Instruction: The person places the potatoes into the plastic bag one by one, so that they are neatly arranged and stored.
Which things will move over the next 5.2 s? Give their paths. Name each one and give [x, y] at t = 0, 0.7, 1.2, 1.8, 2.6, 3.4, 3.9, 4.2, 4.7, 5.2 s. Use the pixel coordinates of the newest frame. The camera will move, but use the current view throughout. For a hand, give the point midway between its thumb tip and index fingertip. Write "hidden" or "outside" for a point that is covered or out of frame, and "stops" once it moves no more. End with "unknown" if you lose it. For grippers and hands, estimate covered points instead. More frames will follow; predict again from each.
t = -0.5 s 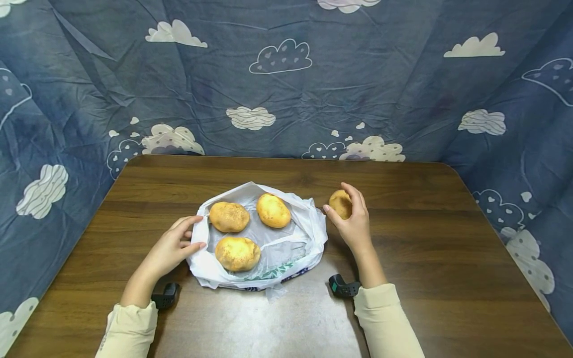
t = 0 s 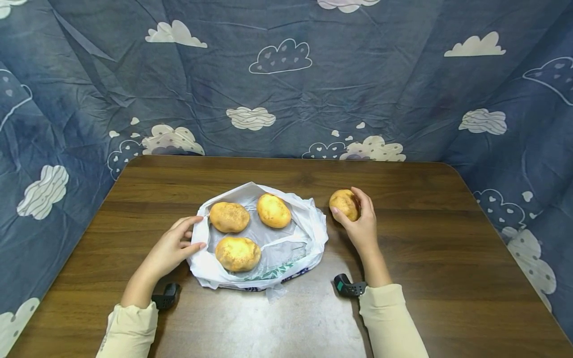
yellow-brown potato: [345, 206] [345, 205] [345, 204] [342, 203] [332, 202] [312, 207] [289, 221] [283, 226] [279, 233] [277, 238]
right hand: [349, 199] [351, 203] [353, 203] [351, 203] [342, 203] [322, 210] [300, 224] [293, 228] [289, 234] [287, 238]

